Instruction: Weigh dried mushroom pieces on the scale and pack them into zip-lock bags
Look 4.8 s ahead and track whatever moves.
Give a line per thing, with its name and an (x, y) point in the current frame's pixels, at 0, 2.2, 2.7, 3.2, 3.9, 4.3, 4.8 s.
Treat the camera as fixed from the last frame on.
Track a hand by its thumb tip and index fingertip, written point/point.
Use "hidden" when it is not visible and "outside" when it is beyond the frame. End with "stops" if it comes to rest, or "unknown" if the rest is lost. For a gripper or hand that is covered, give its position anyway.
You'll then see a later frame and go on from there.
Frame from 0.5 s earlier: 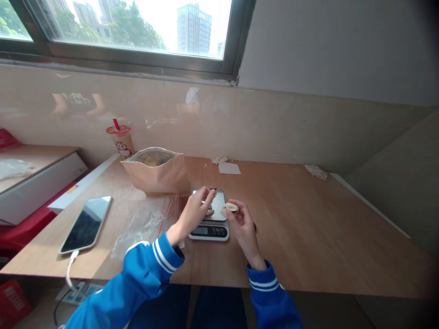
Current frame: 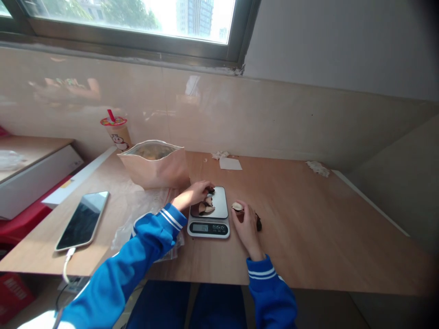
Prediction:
brown paper pouch: (156, 166) (166, 175) (162, 174) (158, 173) (153, 167) stops
pale round mushroom slice: (237, 207) (238, 211) (215, 200) stops
brown triangular mushroom piece: hidden hidden hidden hidden (166, 157) (199, 226) (251, 219)
left hand: (209, 192)/(216, 191) (168, 165)/(163, 170) unknown
right hand: (233, 210)/(236, 202) (236, 213)/(236, 206) (231, 207)/(231, 194) (247, 218)/(249, 208) (248, 220)/(249, 209) (240, 231)/(231, 219) (246, 215)/(247, 209)

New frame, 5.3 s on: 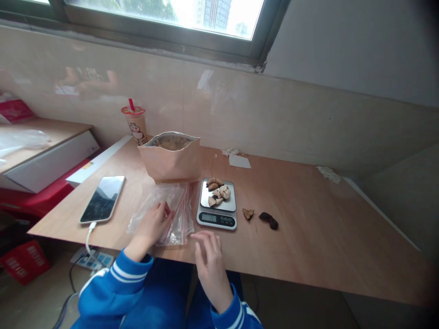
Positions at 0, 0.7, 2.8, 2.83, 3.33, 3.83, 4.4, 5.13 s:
pale round mushroom slice: (225, 193) (225, 193) (225, 195) (224, 194) (185, 188) hidden hidden hidden
clear zip-lock bag with red seal: (171, 216) (183, 210) (184, 194) (184, 194) (183, 188) (183, 189) (184, 190) (178, 198)
long brown mushroom piece: (215, 185) (215, 185) (215, 185) (215, 185) (215, 185) (215, 185) (189, 184) hidden
pale mushroom slice with dark edge: (215, 201) (215, 201) (188, 201) (188, 201) hidden hidden hidden hidden
left hand: (175, 211)/(169, 217) (161, 200)/(162, 210) (167, 191)/(173, 196) (167, 190)/(174, 195) (166, 188)/(172, 191) unknown
right hand: (200, 246)/(191, 240) (205, 210)/(209, 211) (222, 197)/(221, 189) (221, 195)/(221, 188) (204, 174)/(205, 163) (210, 186)/(211, 178) (182, 169)/(186, 181) (175, 209)/(188, 181)

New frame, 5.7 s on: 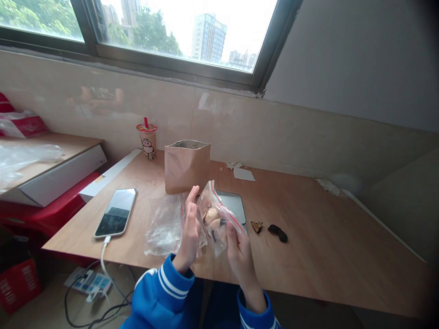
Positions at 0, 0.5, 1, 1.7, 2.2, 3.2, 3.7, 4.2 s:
clear zip-lock bag with red seal: (217, 219) (222, 225) (222, 235) (235, 242) (225, 237) (226, 241) stops
left hand: (192, 203)/(197, 188) (208, 208)/(204, 205) (209, 214)/(204, 217) (210, 216)/(214, 224) (200, 216)/(199, 216) (204, 217)/(204, 217) (207, 220)/(207, 220) (208, 220)/(206, 220)
right hand: (226, 224)/(219, 208) (240, 226)/(230, 219) (249, 224)/(235, 227) (267, 226)/(251, 235) (247, 230)/(244, 229) (250, 230)/(244, 228) (248, 230)/(241, 227) (250, 231)/(245, 229)

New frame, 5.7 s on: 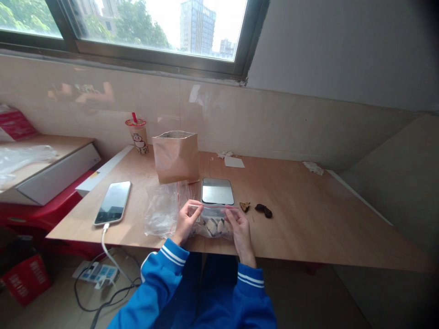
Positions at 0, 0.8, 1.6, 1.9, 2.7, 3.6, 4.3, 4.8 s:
left hand: (203, 206)/(201, 206) (205, 209)/(202, 212) (207, 211)/(207, 213) (207, 211)/(205, 213) (208, 215)/(208, 216) (209, 216)/(210, 217) (204, 210)/(203, 215) (188, 200)/(201, 213)
right hand: (227, 211)/(225, 208) (225, 212)/(224, 211) (220, 214)/(218, 212) (219, 214)/(219, 212) (215, 213)/(214, 214) (210, 215)/(210, 218) (215, 211)/(210, 214) (215, 212)/(211, 213)

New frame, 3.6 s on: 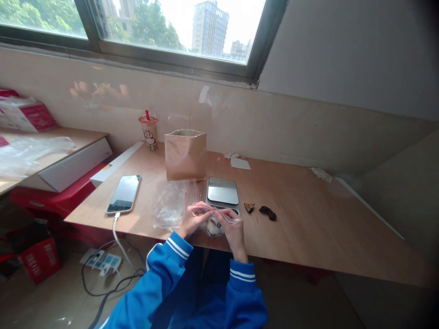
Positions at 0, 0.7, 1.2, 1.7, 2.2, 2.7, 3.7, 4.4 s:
dark curved mushroom piece: (268, 213) (268, 213) (268, 213) (268, 213) (268, 213) (251, 202) (222, 185) (226, 185)
brown triangular mushroom piece: (249, 207) (249, 207) (249, 207) (249, 207) (249, 207) (249, 207) (216, 182) (217, 181)
clear zip-lock bag with red seal: (215, 223) (213, 222) (214, 222) (212, 222) (265, 186) (272, 194) stops
left hand: (216, 212)/(215, 214) (210, 206)/(209, 211) (195, 196)/(207, 210) unknown
right hand: (216, 212)/(216, 215) (221, 209)/(216, 211) (221, 209)/(217, 210) (232, 207)/(218, 215) (284, 170)/(279, 175) (247, 210)/(249, 202) (220, 185)/(218, 174) (256, 201)/(252, 202)

